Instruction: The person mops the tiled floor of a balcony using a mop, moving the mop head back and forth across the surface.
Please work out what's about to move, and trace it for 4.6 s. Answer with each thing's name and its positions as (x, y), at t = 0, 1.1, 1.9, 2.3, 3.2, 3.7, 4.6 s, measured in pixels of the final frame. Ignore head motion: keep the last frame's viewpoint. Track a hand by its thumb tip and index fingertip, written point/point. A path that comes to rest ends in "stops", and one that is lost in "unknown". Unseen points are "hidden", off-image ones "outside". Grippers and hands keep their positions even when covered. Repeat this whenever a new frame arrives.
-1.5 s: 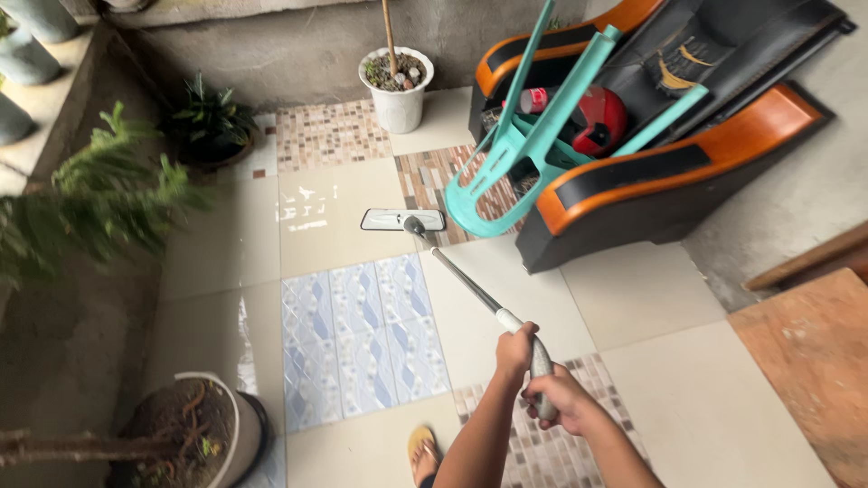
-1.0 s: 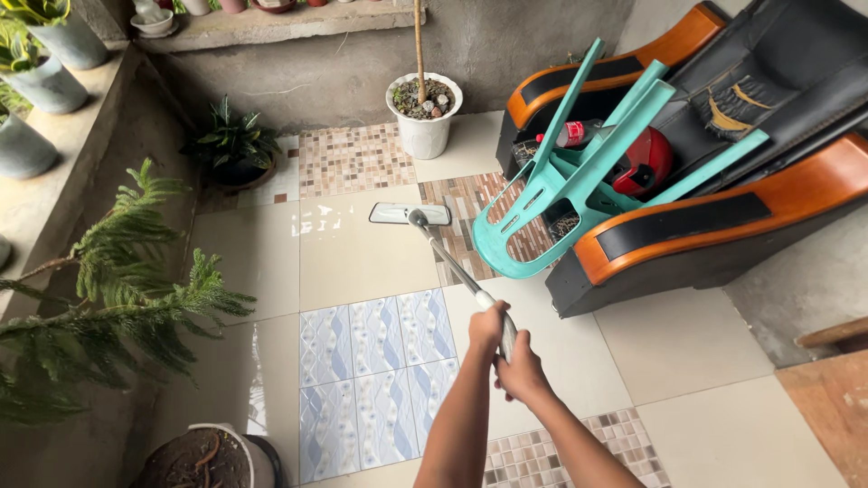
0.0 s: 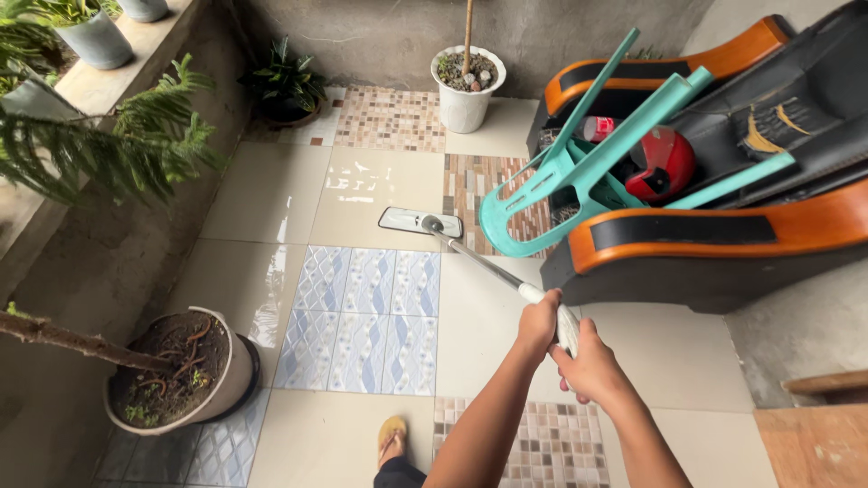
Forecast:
flat mop with grey and white handle: (483, 263) (420, 179) (466, 247) (420, 192) (406, 210) (446, 238) (359, 182)
left hand: (556, 291)/(562, 313) (456, 212)/(456, 231) (534, 277)/(534, 296) (480, 227)/(476, 248) (456, 237)/(460, 257) (514, 253)/(513, 273) (403, 208)/(406, 231)
right hand: (554, 349)/(572, 339) (446, 239)/(461, 235) (534, 320)/(545, 320) (470, 254)/(482, 257) (466, 274)/(477, 264) (530, 298)/(535, 293) (404, 236)/(417, 233)

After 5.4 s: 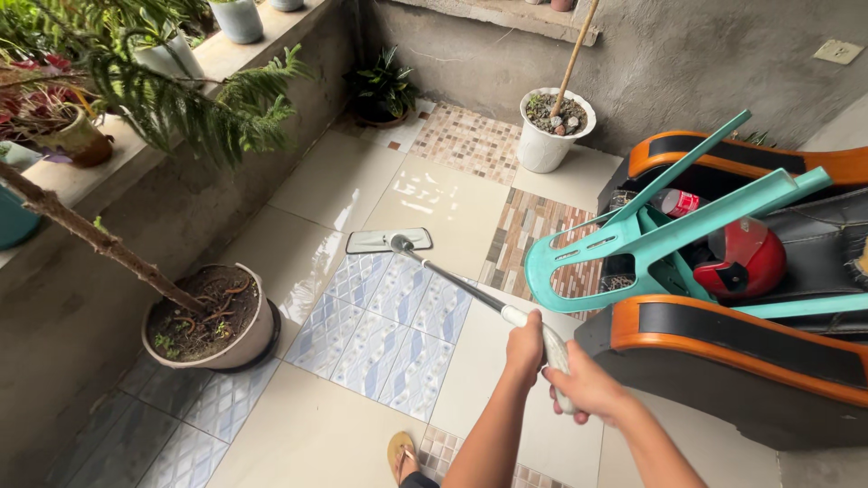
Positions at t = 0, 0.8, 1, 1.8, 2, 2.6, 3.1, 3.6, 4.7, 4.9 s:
flat mop with grey and white handle: (461, 285) (395, 220) (407, 235) (476, 294) (449, 276) (390, 245) (452, 312) (490, 354) (352, 284) (389, 304)
left hand: (533, 312)/(542, 336) (438, 251)/(442, 274) (451, 268)/(454, 290) (549, 311)/(558, 325) (518, 297)/(522, 313) (439, 271)/(440, 293) (510, 330)/(517, 345) (585, 357)/(586, 363) (416, 299)/(430, 312) (449, 310)/(467, 322)
right hand: (546, 373)/(553, 362) (430, 288)/(445, 285) (456, 311)/(468, 303) (578, 373)/(583, 363) (538, 353)/(543, 345) (439, 317)/(450, 307) (547, 399)/(554, 380) (627, 432)/(607, 391) (439, 349)/(443, 333) (486, 362)/(487, 341)

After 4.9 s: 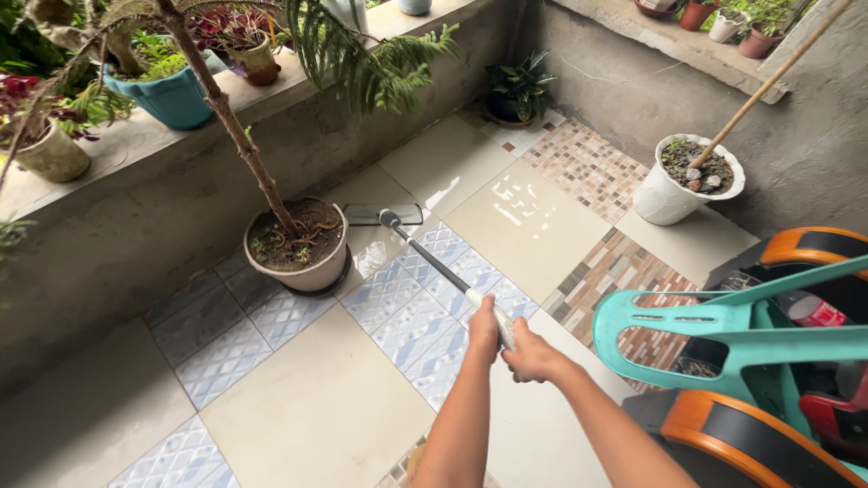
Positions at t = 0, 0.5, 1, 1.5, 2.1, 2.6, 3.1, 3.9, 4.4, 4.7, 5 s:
flat mop with grey and white handle: (437, 264) (497, 336) (474, 293) (406, 236) (427, 295) (442, 350) (404, 278) (411, 298) (432, 326) (426, 277) (425, 238)
left hand: (489, 295)/(500, 314) (600, 381)/(596, 393) (558, 340)/(556, 348) (462, 285)/(458, 290) (497, 357)/(495, 366) (522, 423)/(519, 432) (455, 345)/(452, 351) (473, 380)/(470, 382) (500, 421)/(493, 423) (475, 363)/(470, 365) (463, 314)/(458, 318)
right hand: (506, 352)/(515, 335) (612, 440)/(615, 411) (566, 393)/(573, 370) (461, 325)/(472, 299) (492, 407)/(510, 391) outside/(536, 468) (440, 393)/(462, 374) (449, 421)/(476, 411) (467, 465)/(497, 458) (446, 397)/(473, 391) (437, 343)/(464, 334)

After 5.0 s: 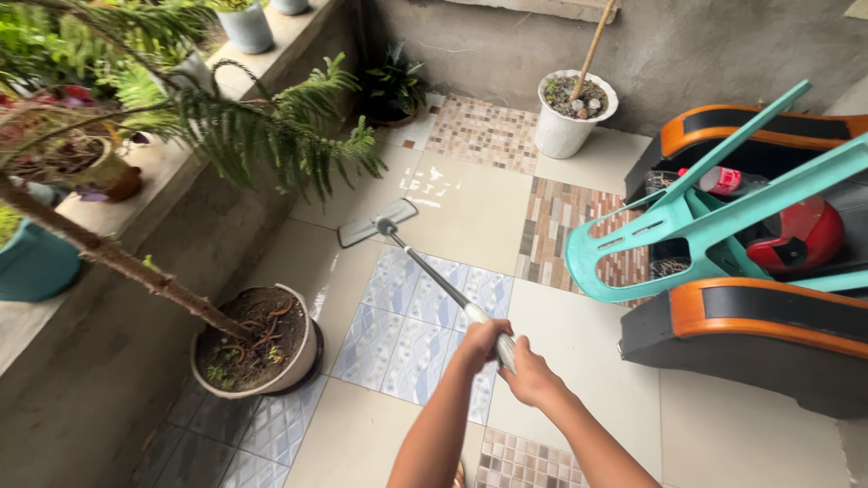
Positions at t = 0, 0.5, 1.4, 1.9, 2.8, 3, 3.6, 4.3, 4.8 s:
flat mop with grey and white handle: (435, 275) (448, 298) (471, 289) (448, 244) (525, 368) (516, 335) (496, 221) (527, 329) (537, 342)
left hand: (508, 329)/(503, 334) (531, 356)/(526, 362) (546, 360)/(542, 366) (505, 309)/(501, 313) (614, 466)/(606, 471) (590, 431)/(580, 435) (535, 290)/(529, 296) (584, 420)/(577, 426) (592, 439)/(588, 443)
right hand: (501, 369)/(520, 347) (522, 398)/(544, 385) (530, 402)/(554, 394) (488, 341)/(511, 336) outside (559, 472)/(589, 469) (510, 315)/(535, 315) (576, 449)/(564, 486) (573, 477)/outside

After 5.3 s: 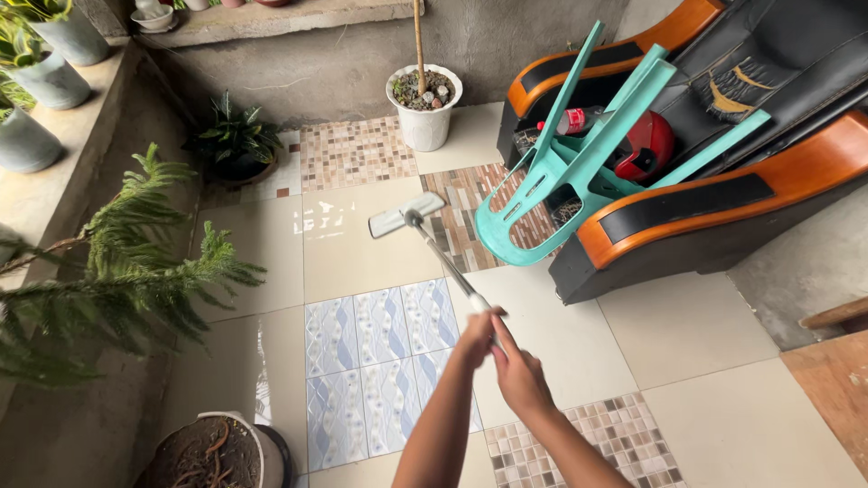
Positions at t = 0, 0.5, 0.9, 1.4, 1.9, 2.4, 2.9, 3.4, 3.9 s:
flat mop with grey and white handle: (449, 266) (476, 310) (549, 408) (543, 393) (495, 309) (546, 399) outside (583, 408) (583, 414)
left hand: (500, 312)/(491, 320) (537, 357)/(496, 335) (646, 471)/(584, 427) (635, 455)/(575, 414) (553, 367)/(515, 334) (633, 476)/(574, 427) outside outside/(607, 435) outside/(603, 442)
right hand: (496, 351)/(501, 315) (539, 403)/(543, 370) outside outside/(648, 486) (540, 413)/(552, 378) outside outside outside outside

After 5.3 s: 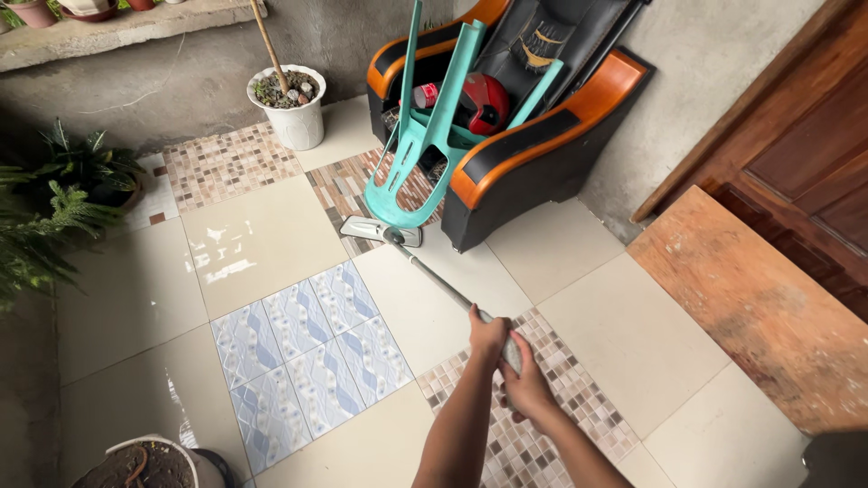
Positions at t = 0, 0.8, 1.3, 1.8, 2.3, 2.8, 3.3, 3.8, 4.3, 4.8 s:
flat mop with grey and white handle: (441, 283) (473, 336) (415, 275) (359, 222) (383, 263) (391, 277) (328, 216) (308, 211) (350, 240) (345, 232)
left hand: (506, 323)/(470, 305) (544, 350)/(497, 340) (484, 303)/(447, 293) (412, 256)/(387, 253) (452, 279)/(420, 289) (469, 303)/(437, 306) (389, 243)/(364, 248) (362, 239)/(336, 248) (413, 257)/(384, 271) (414, 250)/(386, 258)
right hand: (502, 362)/(512, 333) (572, 417)/(567, 370) (489, 345)/(493, 310) (400, 280)/(405, 251) (458, 322)/(456, 286) (480, 356)/(480, 316) (373, 263)/(383, 239) (350, 258)/(349, 228) (430, 301)/(417, 254) (424, 286)/(416, 244)

